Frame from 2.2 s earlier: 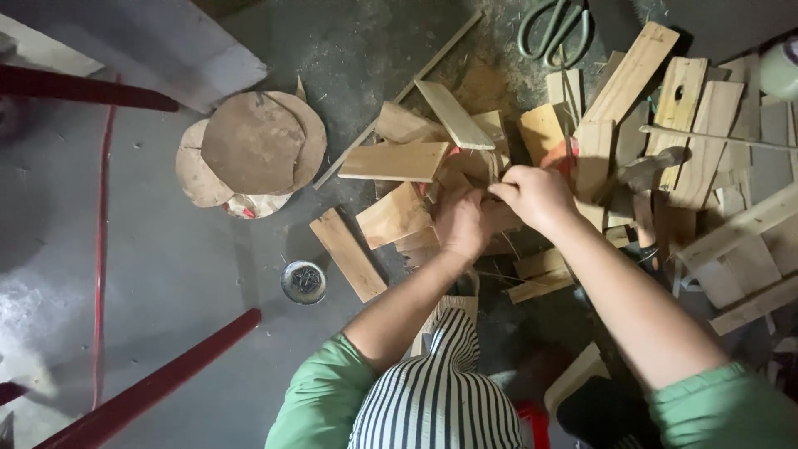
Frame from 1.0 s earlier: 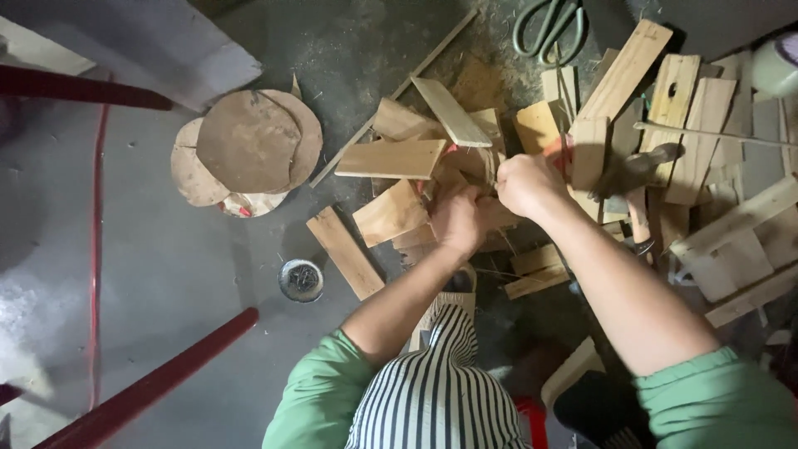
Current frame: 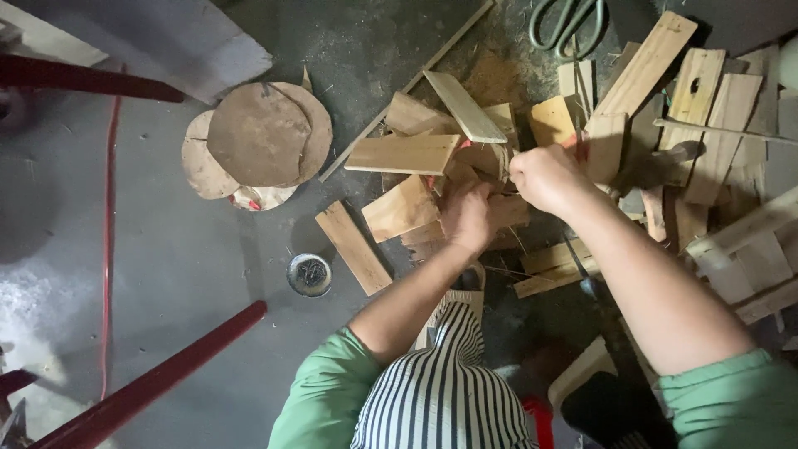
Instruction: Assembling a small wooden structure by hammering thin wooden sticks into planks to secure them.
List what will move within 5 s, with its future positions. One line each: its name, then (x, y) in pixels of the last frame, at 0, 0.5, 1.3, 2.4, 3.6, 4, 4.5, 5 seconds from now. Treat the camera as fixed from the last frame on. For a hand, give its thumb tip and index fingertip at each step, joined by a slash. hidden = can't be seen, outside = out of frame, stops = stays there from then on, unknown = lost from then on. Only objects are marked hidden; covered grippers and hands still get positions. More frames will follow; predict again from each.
thin bamboo binding strip: (507, 176) (503, 183) (505, 177) (501, 180) (495, 168) (489, 173) stops
left hand: (503, 195)/(494, 194) (498, 197)/(491, 197) (499, 197)/(490, 195) (497, 201)/(490, 195) (472, 184)/(472, 181) (469, 188)/(464, 181) (469, 198)/(455, 174) (476, 185)/(474, 177)
right hand: (517, 175)/(506, 183) (513, 186)/(514, 178) (516, 176)/(515, 185) (509, 179)/(503, 184) (505, 173)/(498, 175) (504, 178)/(501, 176) stops

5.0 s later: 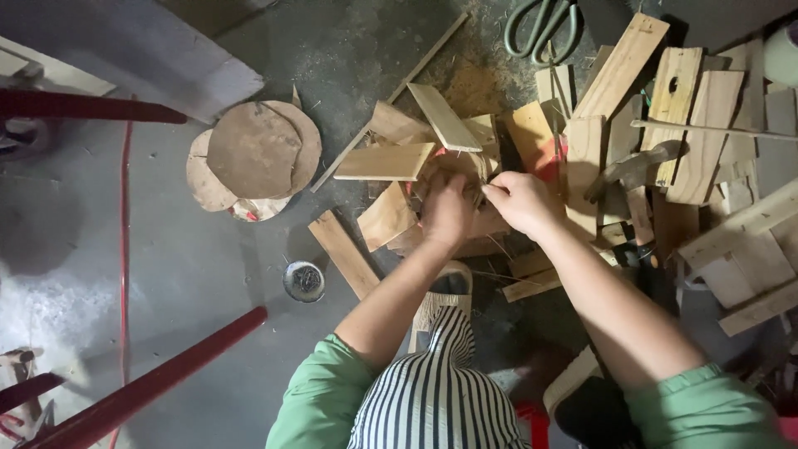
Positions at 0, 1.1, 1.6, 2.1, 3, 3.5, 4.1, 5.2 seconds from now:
thin bamboo binding strip: (480, 187) (481, 188) (476, 191) (474, 188) (470, 182) (472, 184) (484, 176) (504, 184)
left hand: (468, 194)/(466, 187) (475, 206)/(446, 184) (467, 196)/(455, 188) (467, 193)/(462, 191) (480, 215)/(475, 213) (474, 210)/(475, 210) (481, 211)/(481, 212) (492, 210)/(487, 188)
right hand: (488, 189)/(490, 191) (486, 201)/(497, 173) (494, 203)/(475, 182) (478, 186)/(476, 188) (472, 186)/(472, 184) (476, 186)/(475, 185) (490, 178)/(488, 183) (509, 177)/(517, 174)

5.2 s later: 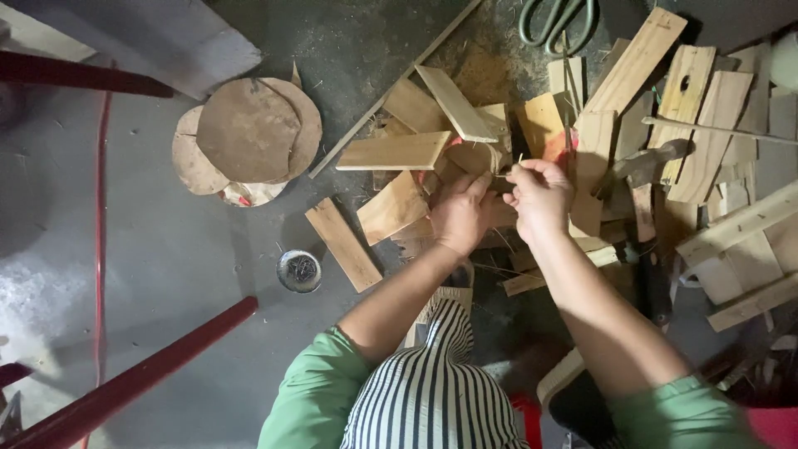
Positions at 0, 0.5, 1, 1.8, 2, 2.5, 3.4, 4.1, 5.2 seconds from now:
thin bamboo binding strip: (509, 171) (496, 183) (492, 182) (494, 182) (491, 182) (494, 180) stops
right hand: (514, 164)/(522, 162) (500, 193)/(502, 183) (495, 178)/(504, 173) (496, 176)/(502, 175) (491, 174)/(499, 174) (498, 179)/(502, 177) (497, 172)/(501, 176) (496, 174)/(503, 178) (495, 184)/(506, 169)

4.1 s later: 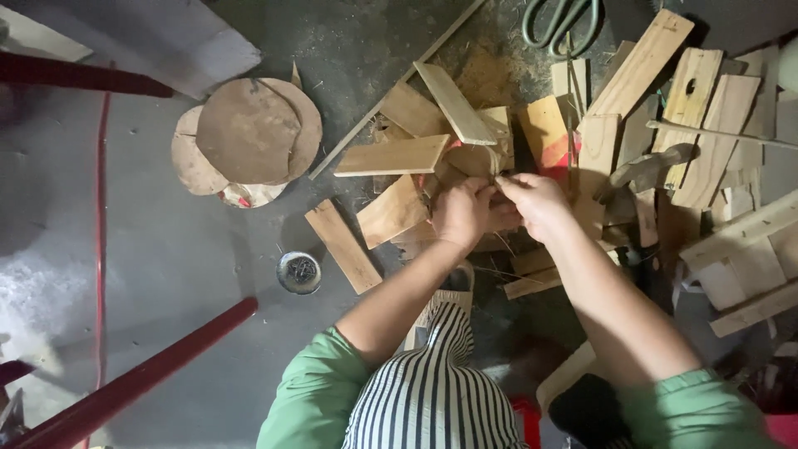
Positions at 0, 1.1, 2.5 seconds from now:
left hand: (493, 192)/(487, 189) (484, 204)/(492, 177) (470, 186)/(470, 168)

